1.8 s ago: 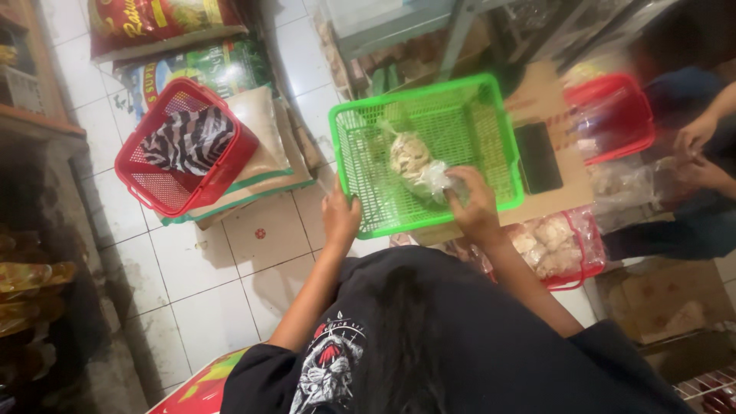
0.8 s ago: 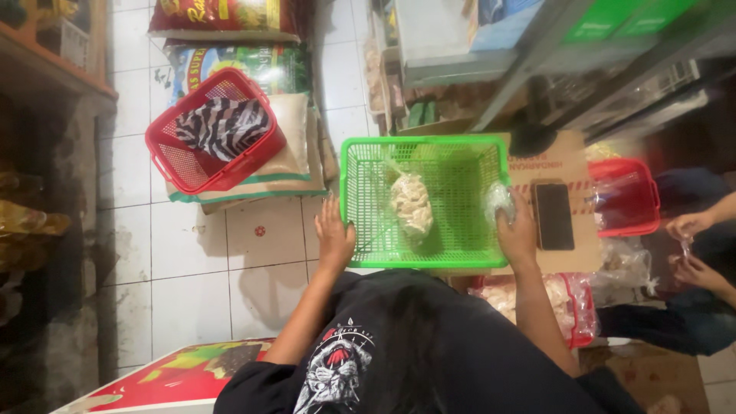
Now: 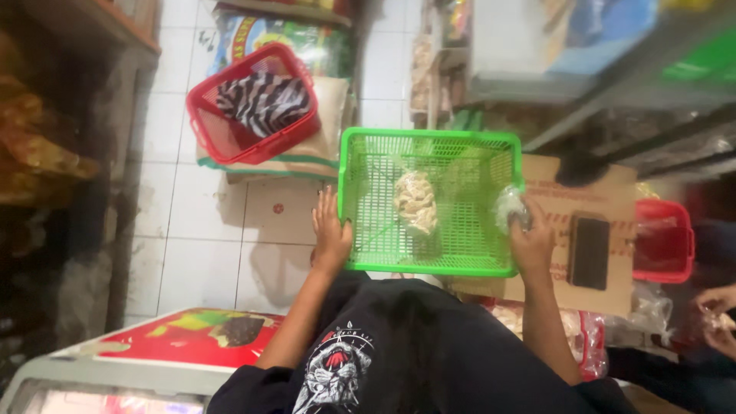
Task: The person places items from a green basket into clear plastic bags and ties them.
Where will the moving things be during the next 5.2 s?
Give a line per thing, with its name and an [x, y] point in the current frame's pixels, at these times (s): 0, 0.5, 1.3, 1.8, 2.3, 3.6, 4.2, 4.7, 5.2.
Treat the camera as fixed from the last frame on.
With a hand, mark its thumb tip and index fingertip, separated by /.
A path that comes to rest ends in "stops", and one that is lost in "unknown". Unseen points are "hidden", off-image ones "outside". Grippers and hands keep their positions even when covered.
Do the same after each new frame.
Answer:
green plastic basket: [430, 202] [359, 172] [289, 149] [287, 121] [295, 48] outside outside outside outside
tied clear bag of pale crackers: [416, 201] [338, 174] [265, 147] [268, 112] [277, 33] outside outside outside outside
crumpled clear plastic bag: [509, 207] [437, 169] [368, 156] [363, 117] [368, 23] outside outside outside outside
left hand: [347, 222]/[336, 192] [282, 203]/[265, 173] [211, 171]/[197, 136] [216, 150]/[203, 119] [231, 97]/[210, 69] [218, 36]/[189, 15] outside outside outside
right hand: [512, 212]/[521, 195] [439, 176]/[445, 156] [368, 164]/[377, 145] [365, 124]/[373, 107] [372, 30]/[374, 10] outside outside outside outside

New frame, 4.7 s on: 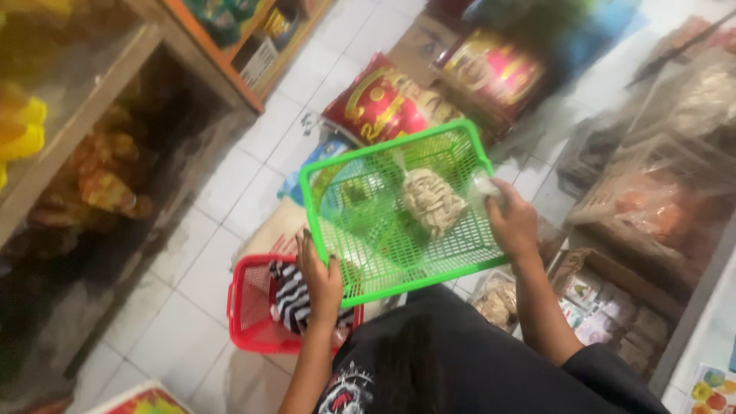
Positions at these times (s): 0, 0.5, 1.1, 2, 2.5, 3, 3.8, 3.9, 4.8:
green plastic basket: [405, 214] [405, 208] [517, 70] [593, 56] [601, 6] [594, 16] [601, 63] [598, 60] [594, 80]
tied clear bag of pale crackers: [432, 200] [423, 199] [548, 50] [631, 47] outside [634, 12] [637, 57] [635, 55] [632, 75]
crumpled clear plastic bag: [483, 187] [471, 182] [595, 47] [680, 59] [683, 14] [669, 32] [564, 57] [562, 62] [557, 84]
left hand: [332, 256]/[308, 234] [335, 255]/[314, 233] [443, 111]/[426, 83] [502, 63]/[501, 34] [516, 19]/outside [521, 20]/outside [532, 53]/[534, 32] [528, 54]/[530, 33] [524, 66]/[527, 45]
right hand: [487, 197]/[493, 178] [477, 187]/[480, 172] [600, 54]/[604, 40] [678, 68]/[689, 57] [683, 18]/[692, 4] [670, 41]/[679, 29] [554, 74]/[579, 47] [572, 63]/[596, 44] [609, 94]/[643, 87]

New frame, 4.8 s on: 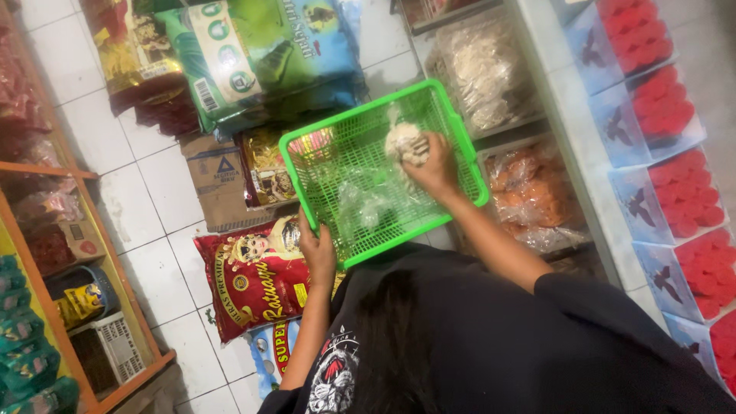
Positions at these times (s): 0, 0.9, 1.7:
green plastic basket: [384, 173] [403, 164] [391, 166]
tied clear bag of pale crackers: [407, 145] [482, 64] [481, 62]
crumpled clear plastic bag: [363, 207] [403, 177] [392, 174]
left hand: [323, 226]/[303, 204] [340, 200]/[327, 179] [325, 212]/[310, 187]
right hand: [406, 163]/[423, 134] [515, 90]/[494, 87] [405, 178]/[402, 166]

